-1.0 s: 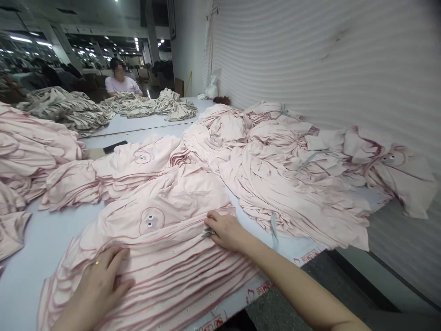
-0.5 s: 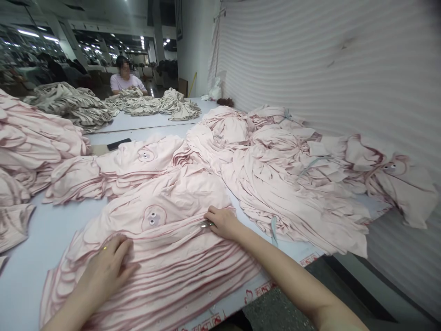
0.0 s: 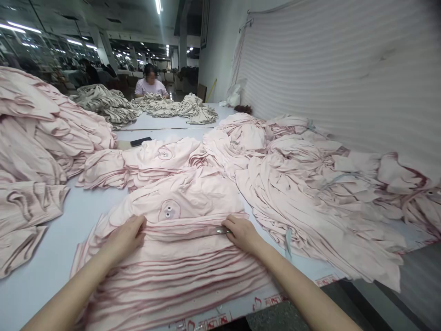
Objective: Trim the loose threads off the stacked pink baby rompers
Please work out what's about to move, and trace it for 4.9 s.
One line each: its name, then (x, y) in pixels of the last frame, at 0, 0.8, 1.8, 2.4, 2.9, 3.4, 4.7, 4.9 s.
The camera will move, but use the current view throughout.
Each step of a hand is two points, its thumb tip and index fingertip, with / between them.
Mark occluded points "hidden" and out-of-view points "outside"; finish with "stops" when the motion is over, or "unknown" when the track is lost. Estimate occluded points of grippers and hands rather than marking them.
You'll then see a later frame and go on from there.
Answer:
green thread snips: (223, 231) (223, 227) (240, 246) (261, 226) (270, 238) stops
wooden-handled seam ripper: hidden hidden (211, 219) (211, 219) (217, 212) (248, 248) (230, 238) (231, 243)
pink baby romper: (176, 208) (178, 204) (181, 213) (192, 212) (192, 212) (198, 214) (195, 215) (194, 214)
left hand: (140, 233)/(142, 232) (139, 231)/(147, 219) (152, 255)/(157, 243) (235, 243)/(242, 238) (240, 242)/(245, 242) (240, 228)/(242, 229) (226, 240)/(230, 240) (222, 233)/(224, 231)
right hand: (229, 231)/(223, 227) (233, 224)/(227, 224) (247, 249)/(237, 242) (271, 232)/(262, 223) (225, 215)/(226, 214) (259, 255)/(252, 241) (240, 256)/(233, 242) (242, 251)/(235, 243)

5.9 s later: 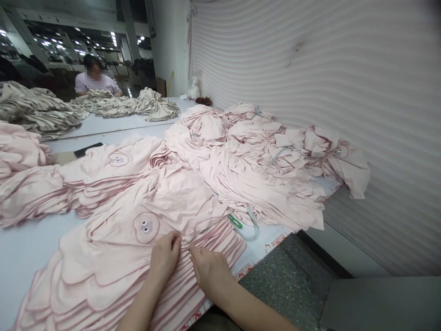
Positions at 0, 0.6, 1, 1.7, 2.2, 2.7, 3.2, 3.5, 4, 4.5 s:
wooden-handled seam ripper: (189, 249) (178, 266) (171, 261) (176, 254) (174, 252) (179, 255) (179, 253) (176, 253) (184, 254) (166, 267)
left hand: (177, 238)/(179, 241) (159, 253)/(163, 253) (159, 249)/(162, 247) (162, 244)/(168, 242) (166, 246)/(169, 246) (165, 241)/(169, 239) (167, 242)/(170, 243) (167, 241)/(169, 241) (170, 242)/(174, 244) (151, 257)/(155, 254)
right hand: (195, 259)/(189, 249) (180, 267)/(174, 264) (174, 268)/(170, 260) (180, 264)/(176, 251) (178, 263)/(174, 250) (187, 264)/(181, 250) (184, 261)/(180, 252) (181, 261)/(177, 248) (189, 260)/(181, 245) (170, 272)/(165, 269)

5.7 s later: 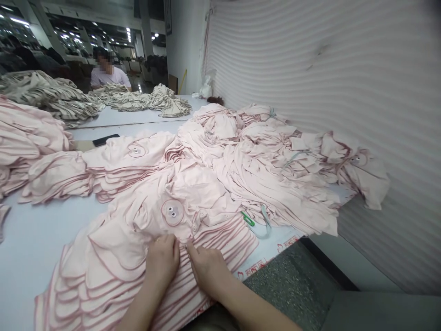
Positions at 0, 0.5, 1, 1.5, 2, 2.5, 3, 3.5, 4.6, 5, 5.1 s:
wooden-handled seam ripper: (187, 247) (206, 195) (216, 209) (229, 227) (218, 224) (215, 237) (203, 229) (186, 233) (174, 247) (168, 244) (167, 246)
pink baby romper: (176, 210) (167, 183) (173, 186) stops
pink baby romper: hidden (174, 212) (174, 212) (173, 211) (173, 213) (170, 216) (166, 217) (164, 218) (164, 221) stops
left hand: (174, 241)/(176, 248) (150, 196)/(148, 196) (199, 223)/(202, 223) (211, 220)/(214, 222) (211, 221)/(214, 224) (197, 226)/(198, 228) (191, 224)/(192, 223) (181, 234)/(184, 234) (161, 238)/(163, 241) (157, 238)/(161, 238) (159, 243)/(164, 242)
right hand: (194, 263)/(187, 246) (205, 198)/(200, 192) (220, 210)/(218, 209) (231, 228)/(223, 218) (224, 235)/(216, 222) (217, 240)/(209, 233) (210, 238)/(203, 227) (192, 250)/(187, 232) (177, 263)/(169, 245) (172, 256)/(167, 240) (172, 256)/(168, 237)

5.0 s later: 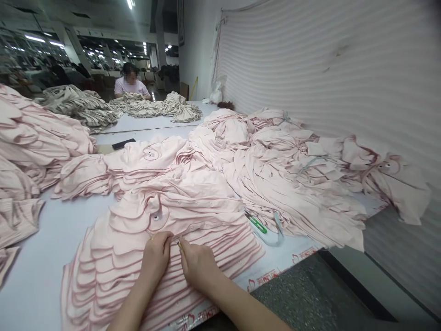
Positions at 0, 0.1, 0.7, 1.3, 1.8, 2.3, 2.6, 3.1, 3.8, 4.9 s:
wooden-handled seam ripper: (179, 244) (178, 245) (172, 256) (165, 256) (234, 249) (235, 244) (231, 241) (229, 238) (211, 243) (195, 252)
left hand: (169, 237)/(173, 237) (171, 243)/(176, 242) (152, 246)/(153, 246) (151, 244)/(155, 245) (205, 242)/(210, 239) (219, 233)/(223, 233) (220, 232)/(222, 232) (215, 228)/(216, 228) (203, 237)/(205, 239) (184, 241)/(186, 243)
right hand: (183, 255)/(179, 240) (183, 256)/(179, 237) (174, 261)/(169, 251) (169, 266)/(162, 249) (234, 253)/(227, 244) (239, 248)/(231, 240) (234, 251)/(227, 234) (236, 247)/(226, 233) (220, 259)/(210, 240) (201, 263)/(192, 244)

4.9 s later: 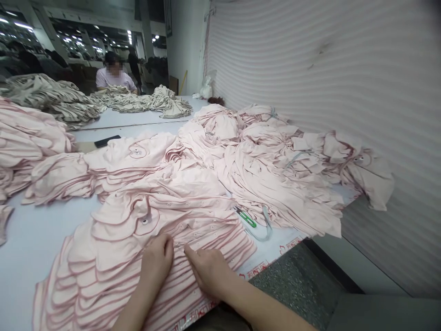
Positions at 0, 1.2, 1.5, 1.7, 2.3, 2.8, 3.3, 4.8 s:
wooden-handled seam ripper: (185, 251) (155, 266) (137, 268) (137, 268) (133, 274) hidden hidden (228, 239)
left hand: (173, 241)/(176, 243) (134, 263)/(135, 260) (126, 261)/(131, 258) (124, 261)/(129, 257) (116, 269)/(122, 261) (120, 273)/(128, 268) (125, 268)/(131, 267) (210, 238)/(214, 238)
right hand: (191, 263)/(182, 243) (157, 273)/(151, 262) (145, 284)/(138, 264) (143, 287)/(136, 263) (140, 291)/(134, 266) (143, 285)/(137, 259) (144, 281)/(134, 257) (232, 244)/(225, 234)

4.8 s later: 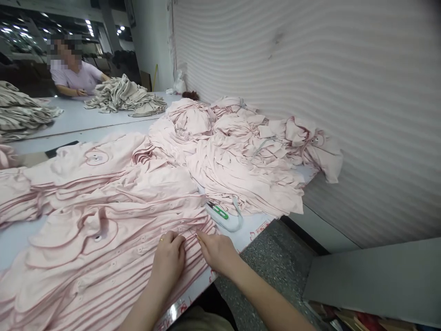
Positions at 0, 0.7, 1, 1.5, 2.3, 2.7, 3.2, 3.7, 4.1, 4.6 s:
wooden-handled seam ripper: (199, 238) (211, 250) (193, 242) (202, 245) (203, 243) (188, 266) (179, 264) (170, 262) (161, 276) (148, 295)
left hand: (180, 241)/(186, 240) (186, 244)/(191, 239) (188, 245)/(191, 245) (180, 234)/(181, 235) (182, 240)/(185, 242) (167, 259)/(169, 257) (165, 258)/(169, 257) (157, 260)/(155, 259) (144, 277)/(150, 272) (124, 288)/(124, 285)
right hand: (203, 242)/(197, 233) (215, 254)/(204, 241) (199, 249)/(192, 233) (209, 250)/(197, 240) (206, 248)/(194, 240) (193, 270)/(180, 257) (183, 269)/(174, 248) (181, 271)/(170, 257) (165, 287)/(156, 263) (152, 300)/(141, 285)

